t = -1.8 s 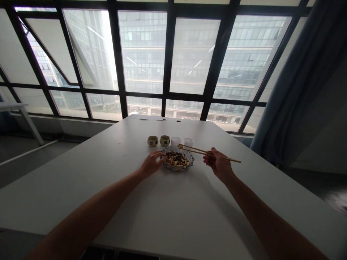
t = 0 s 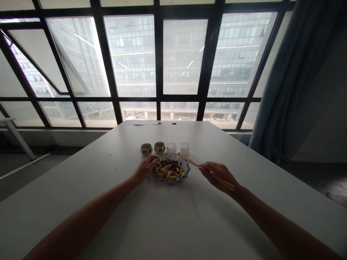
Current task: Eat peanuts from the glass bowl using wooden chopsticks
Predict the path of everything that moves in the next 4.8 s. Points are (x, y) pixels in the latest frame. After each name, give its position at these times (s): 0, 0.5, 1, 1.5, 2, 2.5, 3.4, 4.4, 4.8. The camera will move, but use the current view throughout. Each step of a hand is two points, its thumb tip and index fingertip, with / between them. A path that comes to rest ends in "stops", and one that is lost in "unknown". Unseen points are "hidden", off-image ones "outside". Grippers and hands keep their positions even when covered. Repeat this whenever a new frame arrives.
wooden chopsticks: (206, 171) (205, 166) (206, 167) (207, 166) (207, 164) (206, 166) (207, 168) (183, 148) (204, 162)
left hand: (156, 160)/(158, 159) (154, 151)/(151, 141) (151, 154)/(145, 145) (150, 154)/(145, 144) (150, 151)/(142, 144) (160, 149)/(155, 139) (163, 153)/(162, 141) (161, 153)/(160, 140) (162, 150)/(160, 143)
right hand: (199, 169)/(199, 174) (204, 158)/(201, 165) (203, 159)/(200, 166) (204, 158)/(201, 165) (206, 156)/(204, 163) (205, 158)/(202, 165) (205, 160)/(202, 167) (178, 144)/(179, 150) (200, 154)/(199, 163)

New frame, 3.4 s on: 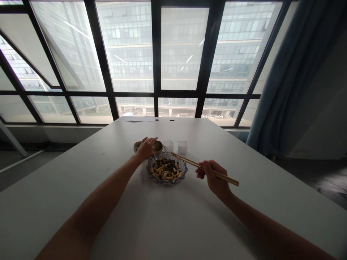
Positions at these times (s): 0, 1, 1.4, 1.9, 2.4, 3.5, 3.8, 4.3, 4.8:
wooden chopsticks: (205, 169) (180, 147) (202, 163) (189, 160) (186, 161) (195, 152) (194, 155) (190, 157) (191, 157)
left hand: (159, 152)/(158, 138) (157, 151)/(156, 138) (158, 149)/(155, 141) (153, 151)/(153, 150) (154, 159)/(155, 155) (149, 159)/(155, 154) (152, 160)/(156, 154) stops
right hand: (203, 161)/(199, 167) (175, 144)/(176, 149) (197, 155)/(196, 163) (181, 154)/(185, 165) (176, 159)/(183, 168) (193, 142)/(193, 151) (187, 149)/(190, 158) stops

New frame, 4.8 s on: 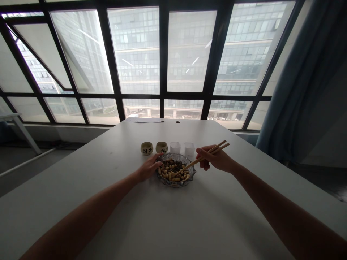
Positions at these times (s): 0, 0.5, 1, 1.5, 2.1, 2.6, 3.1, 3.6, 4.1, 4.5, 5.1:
wooden chopsticks: (201, 159) (201, 159) (203, 157) (209, 149) (213, 153) (213, 152) (215, 150) (216, 148) (217, 148) (216, 145) (201, 147)
left hand: (161, 162)/(163, 154) (161, 162)/(163, 154) (161, 162)/(163, 155) (161, 162)/(163, 154) (148, 154)/(143, 143) (148, 155)/(145, 148) (148, 155)/(144, 150) (148, 156)/(144, 148) (149, 156)/(145, 145) stops
right hand: (196, 150)/(198, 161) (195, 151)/(197, 161) (197, 148)/(198, 158) (208, 139)/(207, 148) (202, 148)/(205, 158) (202, 147)/(205, 156) (205, 144)/(207, 153) (207, 143)/(207, 151) (208, 143)/(207, 150) (214, 135)/(210, 145) (200, 137)/(197, 146)

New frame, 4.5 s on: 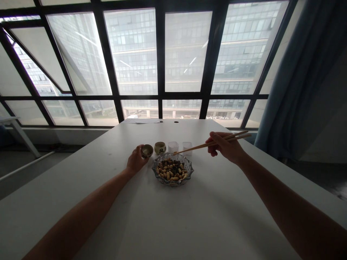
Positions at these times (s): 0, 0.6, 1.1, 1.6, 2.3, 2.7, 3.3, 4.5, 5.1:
wooden chopsticks: (212, 144) (198, 146) (165, 147) (168, 148) (202, 169) (204, 171) (205, 171) (205, 174) (203, 185)
left hand: (148, 157)/(144, 146) (148, 157)/(144, 147) (148, 158)/(147, 146) (149, 158)/(147, 147) (149, 154)/(141, 145) (155, 156)/(152, 160) (158, 160)/(155, 165) (158, 159)/(152, 166) (157, 159)/(151, 166)
right hand: (210, 134)/(206, 144) (197, 136)/(194, 145) (161, 141)/(163, 149) (165, 143)/(167, 151) (197, 162)/(198, 172) (195, 165)/(202, 178) (198, 164)/(200, 175) (202, 170)/(199, 175) (196, 185)/(194, 184)

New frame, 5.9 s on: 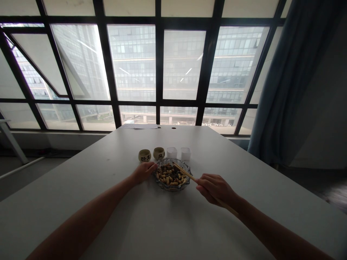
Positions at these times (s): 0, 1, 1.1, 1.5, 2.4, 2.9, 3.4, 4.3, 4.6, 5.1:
wooden chopsticks: (204, 188) (211, 163) (211, 158) (217, 156) (225, 149) (219, 150) (214, 155) (213, 156) (213, 155) (212, 158)
left hand: (157, 165)/(151, 172) (159, 156)/(155, 159) (165, 155)/(163, 153) (183, 155)/(182, 143) (185, 158)/(190, 146) (187, 158)/(188, 145) (188, 159)/(187, 146) (188, 157)/(189, 153) (187, 157)/(187, 149) (177, 148)/(176, 144)
right hand: (197, 186)/(195, 187) (208, 156)/(206, 163) (209, 152)/(206, 160) (214, 148)/(212, 157) (228, 139)/(226, 148) (219, 144)/(214, 151) (212, 149)/(208, 156) (209, 151)/(207, 158) (210, 150)/(207, 157) (208, 150)/(205, 160)

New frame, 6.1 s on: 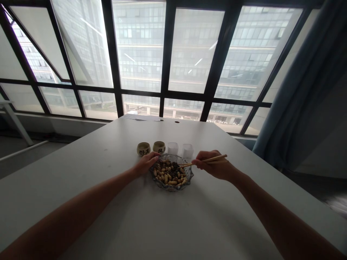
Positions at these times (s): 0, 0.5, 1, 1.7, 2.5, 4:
wooden chopsticks: (203, 161) (202, 162) (203, 162) (210, 152) (216, 151) (212, 150)
right hand: (192, 162)/(198, 168) (192, 163)/(198, 169) (193, 161)/(198, 168) (209, 144)/(209, 152) (206, 146)/(208, 152) (205, 148)/(206, 152)

